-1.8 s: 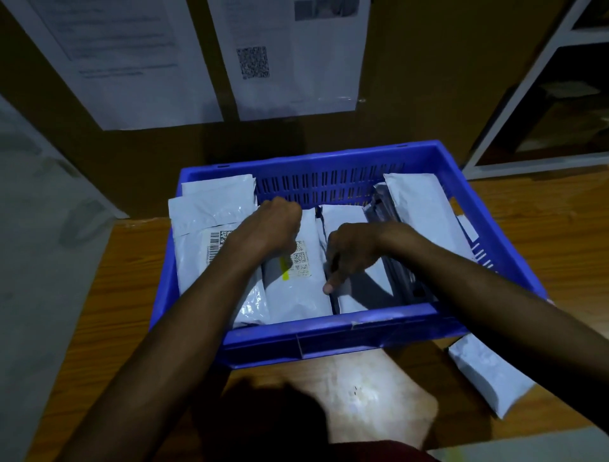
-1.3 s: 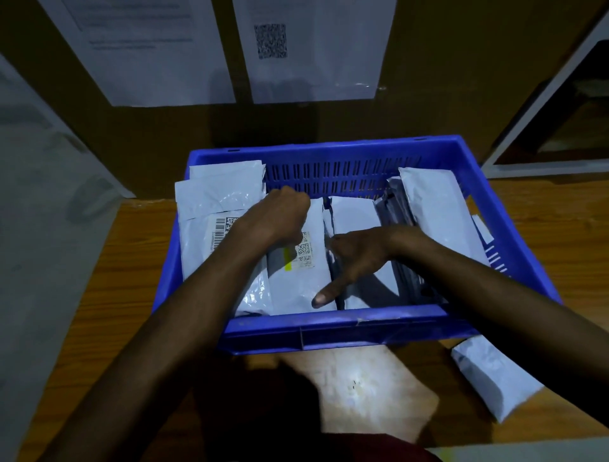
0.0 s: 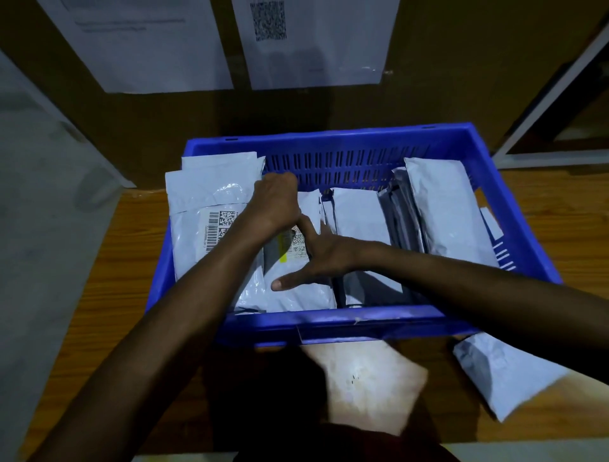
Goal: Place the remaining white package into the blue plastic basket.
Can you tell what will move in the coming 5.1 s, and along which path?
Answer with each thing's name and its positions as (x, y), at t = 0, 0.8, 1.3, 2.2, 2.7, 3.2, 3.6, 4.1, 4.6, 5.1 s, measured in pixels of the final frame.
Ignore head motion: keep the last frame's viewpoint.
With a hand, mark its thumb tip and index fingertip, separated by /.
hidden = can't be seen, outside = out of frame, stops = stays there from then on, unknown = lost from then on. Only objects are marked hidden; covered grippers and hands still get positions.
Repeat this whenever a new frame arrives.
white mailer with yellow-striped label: (296, 254) (309, 254) stops
white mailer with yellow-striped label and wavy black seal: (365, 238) (365, 238) (365, 238) (365, 238) (375, 261) (401, 248) (400, 124) (379, 84) (359, 68) (352, 72)
left hand: (298, 209)/(290, 195) (300, 260)/(301, 227) (322, 271)/(294, 219) (350, 274)/(344, 269) (338, 275)/(335, 272) (344, 233)/(333, 226) (301, 158)/(321, 138) (286, 130)/(297, 104) (255, 92)/(262, 101) (238, 104)/(247, 88)
right hand: (272, 286)/(282, 212) (320, 277)/(309, 201) (317, 281)/(305, 200) (356, 222)/(334, 224) (359, 227)/(346, 225) (365, 188)/(357, 182) (388, 128)/(381, 115) (391, 123)/(378, 111) (409, 101)/(412, 81) (423, 84)/(417, 68)

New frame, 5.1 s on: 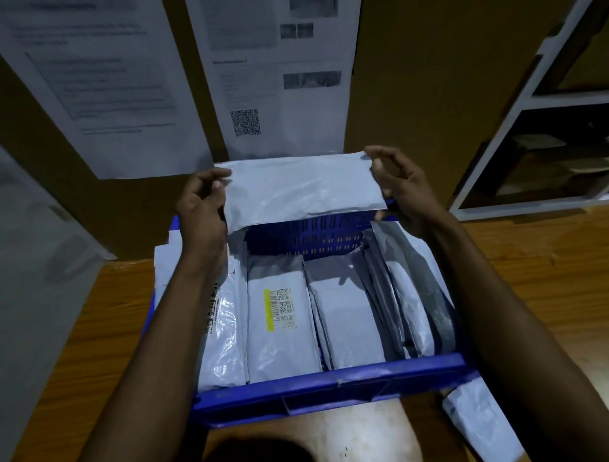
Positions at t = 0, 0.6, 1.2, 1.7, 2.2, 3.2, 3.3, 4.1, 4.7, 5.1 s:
white mailer with yellow-striped label and wavy black seal: (301, 189) (312, 171) (312, 189) (329, 226) (333, 253) (331, 252) (336, 263) (280, 315) stops
left hand: (219, 187)/(226, 175) (240, 190)/(240, 173) (243, 186)/(249, 193) (300, 224)/(305, 227) (323, 242)/(329, 243) (281, 216)/(284, 222) (270, 210)/(272, 213) (294, 244)/(293, 249) (299, 243)/(297, 247) (330, 289)/(314, 297)
right hand: (372, 166)/(366, 153) (378, 172)/(372, 167) (383, 161)/(376, 172) (378, 165)/(374, 182) (365, 174)/(372, 196) (347, 211)/(356, 210) (349, 217)/(359, 216) (299, 273)/(306, 270) (313, 247)/(320, 248) (334, 284)/(325, 290)

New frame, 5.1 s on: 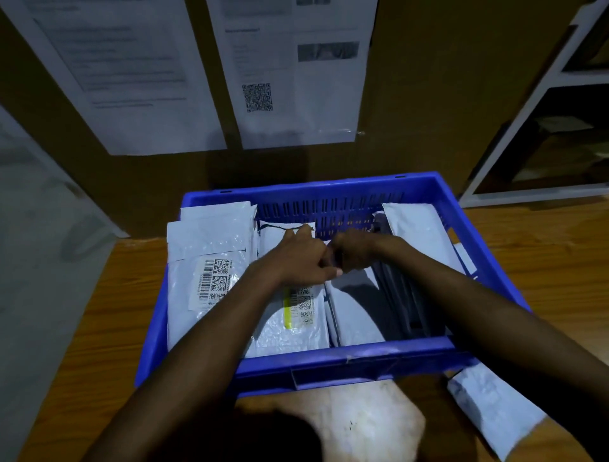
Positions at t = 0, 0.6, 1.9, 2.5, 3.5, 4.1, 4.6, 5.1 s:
white mailer with straight black seal: (357, 297) (360, 293) (324, 163) (336, 142) (323, 177) (337, 193) (319, 222) (290, 286)
left hand: (338, 270)/(323, 278) (328, 238)/(324, 240) (254, 167)/(240, 139) (265, 172)/(258, 151) (246, 157)/(252, 169) (273, 165)/(273, 167) (272, 181)/(268, 181) (284, 205)/(282, 198)
right hand: (343, 266)/(333, 271) (346, 258)/(334, 264) (392, 150)/(404, 139) (406, 143)/(400, 126) (384, 148)/(386, 136) (351, 177)/(352, 179) (340, 199)/(349, 202) (313, 265)/(323, 268)

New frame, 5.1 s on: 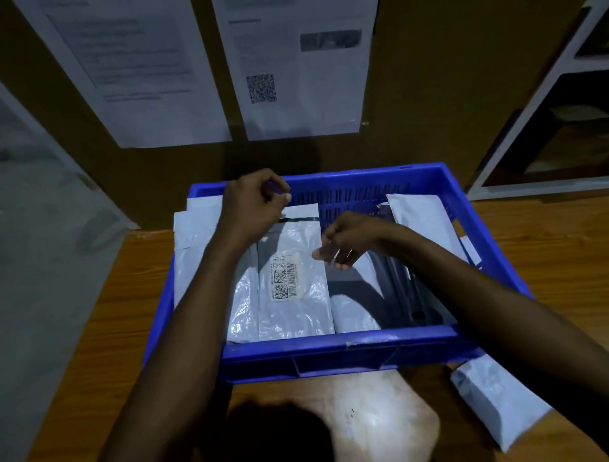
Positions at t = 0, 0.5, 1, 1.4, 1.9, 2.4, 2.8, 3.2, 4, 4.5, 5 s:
crinkled white mailer with barcode label: (358, 291) (358, 291) (351, 289) (353, 285) (370, 227) (387, 176) (343, 154) (327, 149) (316, 154) (337, 142) (339, 154)
left hand: (287, 195)/(286, 188) (308, 216)/(307, 211) (333, 233)/(334, 228) (326, 225)/(326, 224) (348, 225)/(333, 210) (338, 232)/(337, 222) (274, 158)/(271, 163) (256, 147)/(248, 154) (249, 158)/(245, 157) (269, 154)/(268, 152) (272, 160)/(268, 161)
right hand: (316, 255)/(326, 259) (304, 253)/(322, 263) (340, 258)/(342, 243) (337, 265)/(338, 245) (380, 184)/(379, 181) (428, 119)/(418, 126) (406, 137)/(405, 133) (401, 172)/(398, 137) (383, 178)/(367, 143) (396, 139)/(392, 135) (402, 122)/(387, 130)

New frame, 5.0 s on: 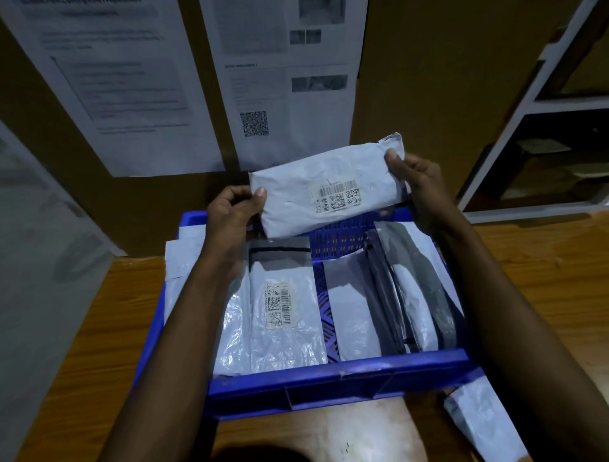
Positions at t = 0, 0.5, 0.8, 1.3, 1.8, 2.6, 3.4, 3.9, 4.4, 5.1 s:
crinkled white mailer with barcode label: (328, 188) (328, 208) (322, 217) (285, 296) (281, 302) (288, 307) stops
flat white mailer with barcode label and black seal: (353, 305) (353, 305) (353, 305) (353, 305) (353, 305) (353, 305) (342, 309) (343, 239) (365, 237) (356, 272)
left hand: (263, 191)/(260, 192) (297, 218)/(300, 212) (294, 223)/(290, 218) (247, 202)/(246, 197) (291, 245)/(290, 234) (331, 251)/(336, 245) (319, 247)/(327, 242) (339, 236)/(319, 219) (311, 267)/(322, 251) (307, 281)/(309, 256)
right hand: (386, 156)/(372, 163) (366, 176)/(354, 176) (341, 208)/(332, 190) (307, 287)/(288, 260) (295, 298)/(302, 243) (335, 252)/(335, 238) (332, 260)/(332, 241) (363, 195)/(355, 178) (378, 183)/(374, 170) (362, 223)/(354, 198)

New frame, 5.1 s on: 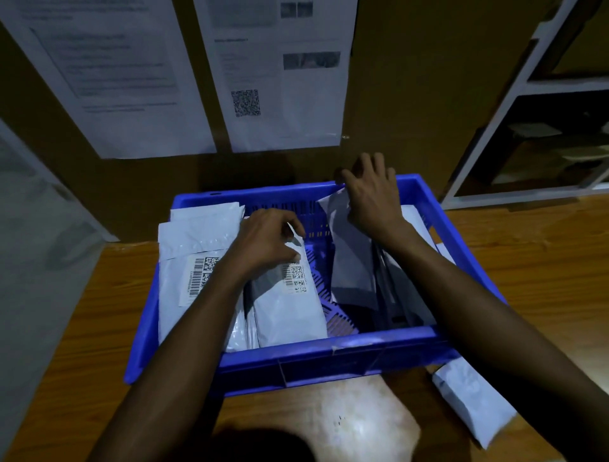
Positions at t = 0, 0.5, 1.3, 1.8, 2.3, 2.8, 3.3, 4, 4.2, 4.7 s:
flat white mailer with barcode label and black seal: (350, 250) (349, 244) (349, 244) (349, 244) (348, 244) (358, 175) (343, 153) (324, 153) (333, 151) (312, 162)
left hand: (302, 262)/(304, 237) (277, 240)/(289, 232) (300, 252)/(292, 241) (317, 236)/(315, 229) (327, 235)/(329, 224) (333, 229)/(298, 187) (286, 186)/(273, 170) (253, 179)/(255, 162) (262, 177)/(253, 160) (249, 165)/(248, 167)
right hand: (356, 205)/(349, 180) (304, 301)/(297, 305) (311, 317)/(319, 321) (333, 247)/(327, 245) (357, 196)/(364, 191) (389, 133)/(407, 135) (405, 128)/(415, 126) (400, 174)/(382, 136) (389, 153)/(386, 136) (384, 148)/(379, 154)

